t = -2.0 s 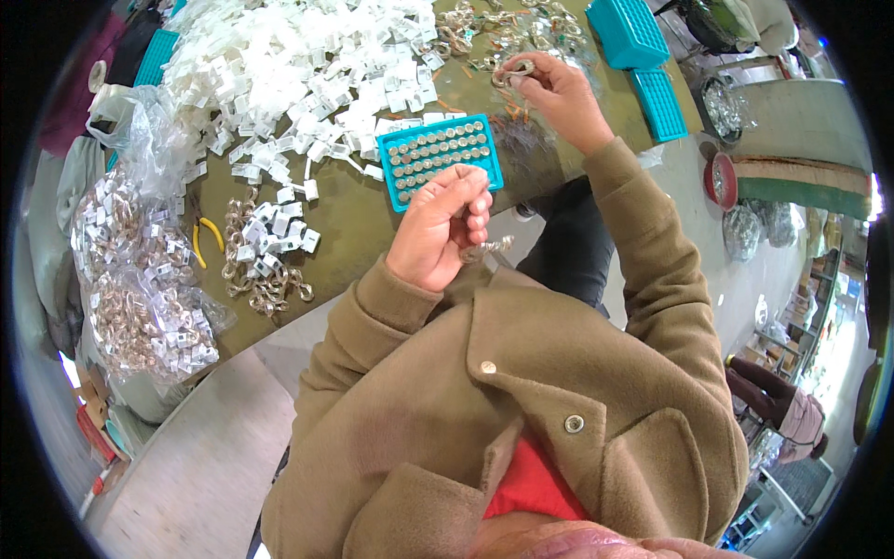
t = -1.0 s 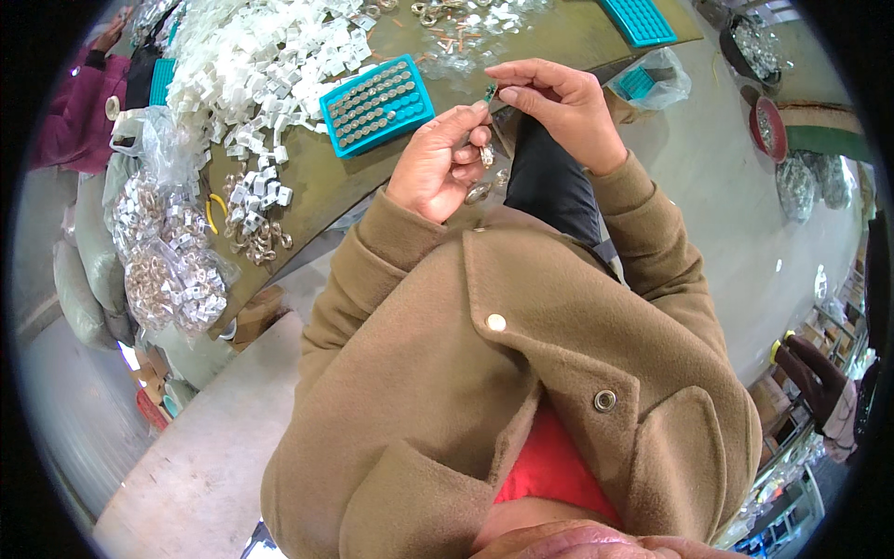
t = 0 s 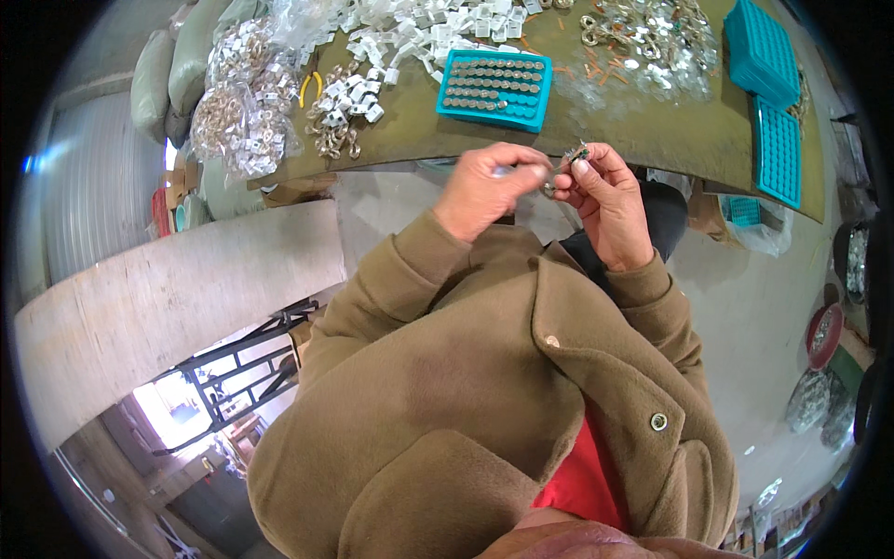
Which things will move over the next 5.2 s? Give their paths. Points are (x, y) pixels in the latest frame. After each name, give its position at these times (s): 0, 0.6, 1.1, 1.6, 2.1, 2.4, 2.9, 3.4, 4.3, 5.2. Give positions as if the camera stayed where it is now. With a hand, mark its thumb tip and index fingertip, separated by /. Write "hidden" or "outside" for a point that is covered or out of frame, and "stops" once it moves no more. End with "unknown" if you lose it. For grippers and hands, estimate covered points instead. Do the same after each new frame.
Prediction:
coiled LED wire string with green circuit board: (559, 173) (519, 195) (487, 189) (477, 188) (475, 195) (449, 182) (470, 189) (479, 179) (476, 170) (489, 159)
white hinged plastic battery case: hidden hidden (392, 83) (401, 92) (401, 92) (439, 117) (457, 119) (467, 119) (445, 129) (454, 127)
assembled LED string with white case: (504, 172) hidden hidden hidden (395, 145) (427, 169) (439, 187) (439, 188) (437, 191) (441, 179)
left hand: (532, 167)/(538, 163) (402, 74)/(390, 70) (408, 82)/(396, 76) (410, 97)/(395, 101) (393, 93)/(402, 92) (421, 126)/(438, 111) (445, 133)/(454, 111) (458, 137)/(469, 116) (441, 131)/(455, 125) (440, 132)/(457, 127)
right hand: (581, 161)/(579, 156) (536, 182)/(538, 179) (501, 171)/(504, 172) (487, 170)/(491, 170) (472, 157)/(474, 160) (450, 128)/(451, 132) (464, 143)/(463, 141) (474, 143)/(475, 145) (465, 148)/(465, 130) (514, 132)/(517, 128)

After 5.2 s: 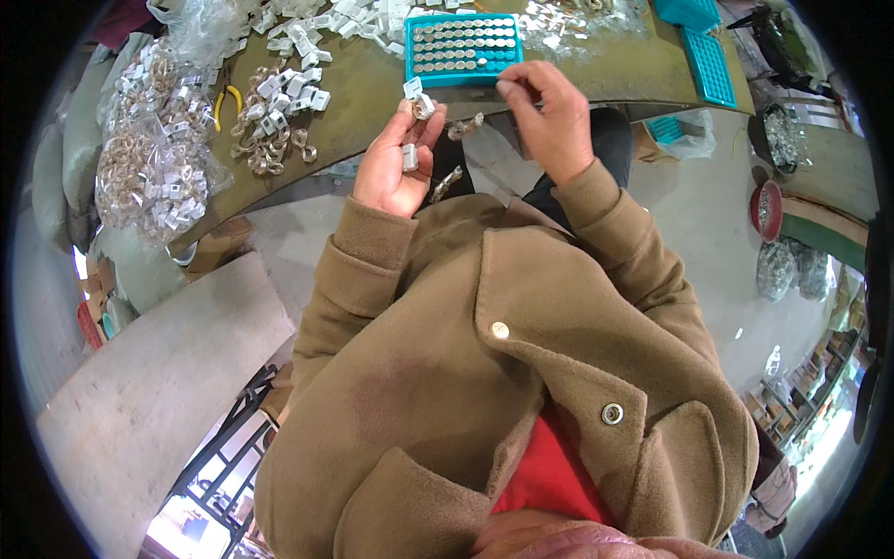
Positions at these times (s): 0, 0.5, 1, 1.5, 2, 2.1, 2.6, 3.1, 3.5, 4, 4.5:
coiled LED wire string with green circuit board: (465, 126) (477, 137) (471, 136) (477, 130) (479, 132) (475, 135) (475, 138) (472, 142) (479, 142) (484, 151) (488, 160)
white hinged plastic battery case: (419, 101) (441, 106) (440, 98) (442, 96) (447, 90) (449, 90) (451, 97) (444, 95) (457, 95) (468, 104) (479, 98)
assembled LED string with white case: (415, 161) (436, 160) (430, 156) (433, 157) (436, 156) (438, 158) (444, 170) (442, 170) (445, 171) (453, 173) (460, 176)
silver button cell battery: (482, 61) (480, 64) (474, 73) (469, 84) (462, 95) (458, 103) hidden hidden hidden hidden hidden
silver button cell battery: hidden hidden hidden hidden (458, 65) (458, 65) (458, 65) (458, 65) (463, 103) hidden hidden
left hand: (405, 109)/(421, 100) (439, 120)/(446, 111) (432, 110)/(447, 105) (436, 111)/(446, 104) (443, 108)/(451, 97) (448, 111)/(452, 99) (448, 111)/(454, 105) (441, 104)/(452, 109) (455, 112)/(463, 104) (471, 121)/(472, 107) (466, 119)/(479, 117)
right hand: (503, 86)/(505, 82) (488, 61)/(487, 56) (491, 58)/(491, 52) (476, 61)/(473, 56) (472, 89)/(479, 77) (466, 104)/(474, 91) (469, 102)/(464, 101) (481, 53)/(478, 48) (473, 95)/(470, 84) (482, 111)/(483, 102) (480, 99)/(469, 109)

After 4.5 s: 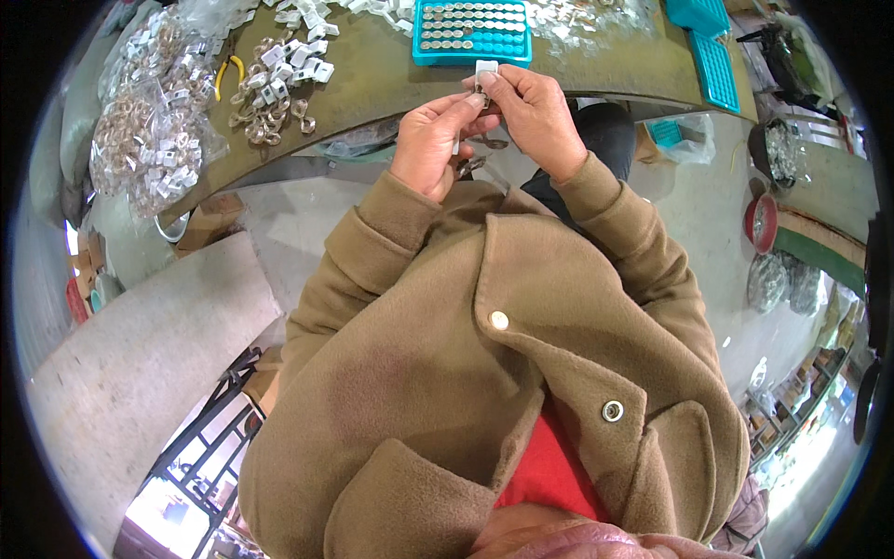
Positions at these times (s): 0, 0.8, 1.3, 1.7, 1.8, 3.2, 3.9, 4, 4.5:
coiled LED wire string with green circuit board: (489, 141) (497, 131) (522, 147) (504, 157) (509, 157) (483, 150) hidden hidden hidden
white hinged plastic battery case: (485, 78) (482, 101) (507, 115) (504, 112) (510, 114) (488, 105) (307, 43) hidden hidden
assembled LED string with white case: (460, 155) (456, 154) (479, 152) (476, 154) (479, 153) (457, 146) (292, 64) hidden hidden
left hand: (470, 98)/(483, 98) (460, 94)/(485, 110) (500, 112)/(514, 114) (497, 105)/(511, 116) (497, 101)/(517, 117) (472, 93)/(485, 107) (294, 38)/(302, 31) (289, 44)/(292, 36) (286, 55)/(286, 35)
right hand: (485, 79)/(473, 89) (483, 112)/(473, 84) (570, 93)/(581, 64) (564, 98)/(565, 79) (567, 96)/(568, 87) (504, 102)/(505, 98) outside outside outside

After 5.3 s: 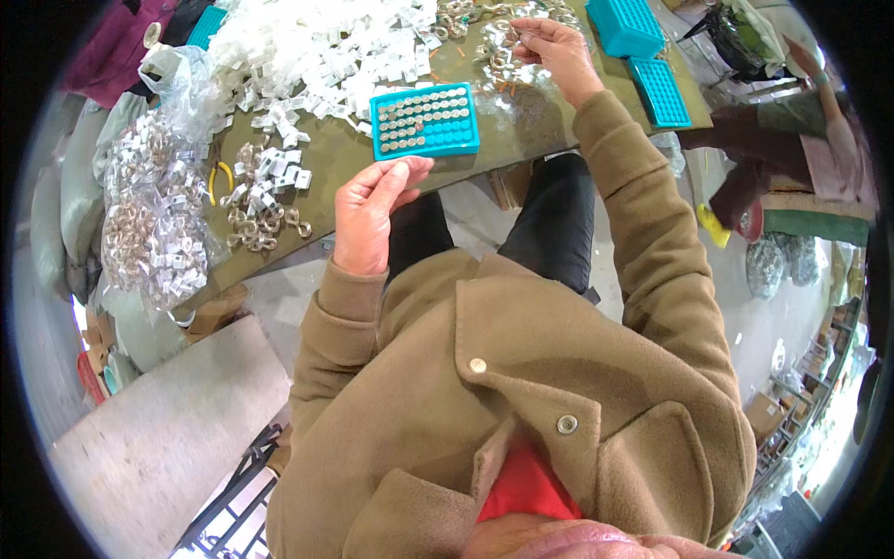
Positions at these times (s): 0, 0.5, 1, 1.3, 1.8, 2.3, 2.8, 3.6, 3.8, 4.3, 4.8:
coiled LED wire string with green circuit board: (506, 49) (494, 58) (461, 70) (433, 78) (422, 103) (386, 132) (360, 136) (376, 149) (383, 152) (383, 160) (375, 155)
coiled LED wire string with green circuit board: hidden hidden (447, 72) (416, 63) (398, 75) (354, 98) (332, 134) (349, 151) (354, 151) (346, 153) (346, 155)
left hand: (400, 165)/(418, 161) (427, 153)/(443, 141) (422, 82)/(444, 78) (405, 63)/(422, 57) (382, 84)/(407, 77) (365, 111)/(376, 107) (329, 126)/(339, 129) (335, 136)/(352, 142) (335, 137)/(350, 144) (340, 143)/(363, 144) (339, 145)/(362, 144)
right hand: (523, 35)/(512, 26) (509, 52)/(497, 42) (488, 53)/(469, 40) (464, 78)/(441, 68) (425, 59)/(407, 46) (371, 92)/(365, 78) (373, 131)/(359, 121) (385, 131)/(379, 123) (388, 133)/(381, 129) (381, 140)/(370, 138) (377, 143)/(361, 139)

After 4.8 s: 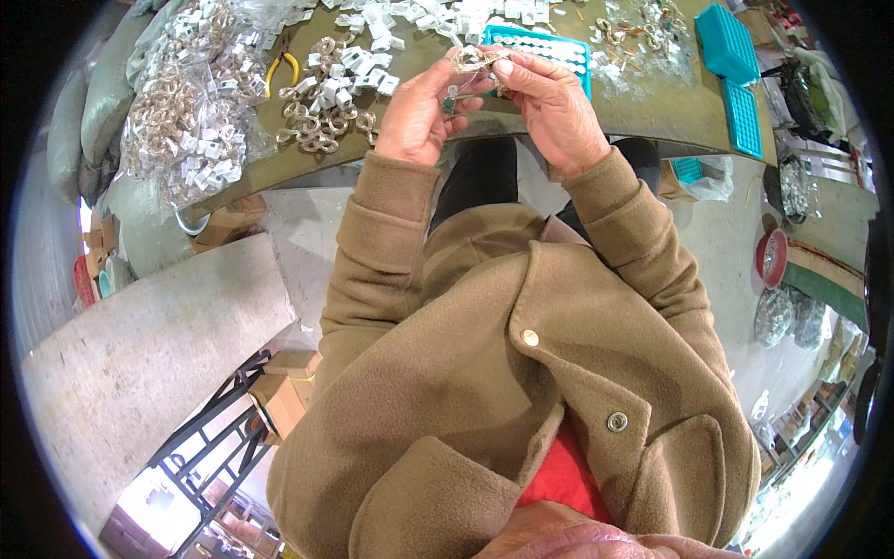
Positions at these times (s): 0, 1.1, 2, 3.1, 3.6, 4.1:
coiled LED wire string with green circuit board: (496, 75) (508, 68) (533, 149) (549, 115) (547, 107) (546, 119)
coiled LED wire string with green circuit board: (468, 64) (422, 47) stops
left hand: (450, 56)/(470, 65) (433, 62)/(447, 70) (514, 106)/(522, 112) (537, 112)/(535, 108) (462, 25)/(457, 27) (456, 30)/(447, 33)
right hand: (504, 64)/(484, 56) (520, 81)/(513, 63) (547, 98)/(530, 80) (561, 100)/(558, 95) (567, 88)/(569, 88) (548, 84)/(553, 83)

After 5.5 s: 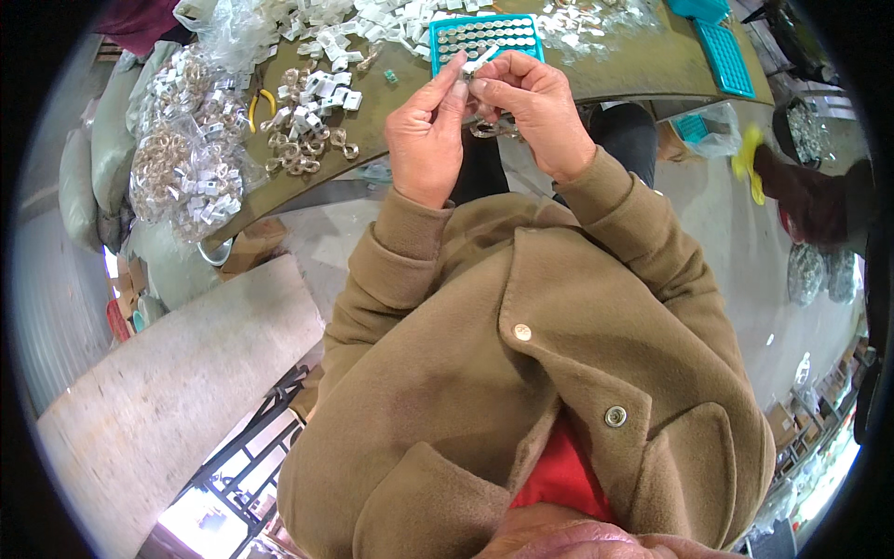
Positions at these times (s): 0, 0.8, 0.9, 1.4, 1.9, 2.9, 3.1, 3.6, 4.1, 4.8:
coiled LED wire string with green circuit board: (492, 127) (499, 140) (495, 146) (488, 123) (492, 126) (490, 128) (491, 130) (488, 134) (474, 133) (475, 128)
white hinged plastic battery case: (471, 70) (440, 77) (437, 77) (442, 92) (452, 104) (455, 86) (458, 86) (464, 95) (438, 88) (439, 87)
silver button cell battery: hidden hidden hidden (481, 63) (480, 63) (477, 65) (463, 95) (459, 104) (450, 101) (439, 98)
left hand: (466, 84)/(462, 54) (430, 85)/(444, 79) (428, 83)/(443, 79) (429, 99)/(447, 93) (453, 113)/(460, 105) (447, 105)/(457, 94) (455, 104)/(463, 91) (463, 112)/(469, 101) (434, 99)/(445, 99) (439, 106)/(449, 96)
right hand: (481, 81)/(480, 81) (490, 100)/(485, 88) (484, 107)/(484, 98) (495, 108)/(491, 98) (488, 65)/(490, 58) (485, 66)/(484, 51) (472, 98)/(480, 83) (476, 108)/(476, 108) (471, 67)/(467, 60) (475, 52)/(473, 47)

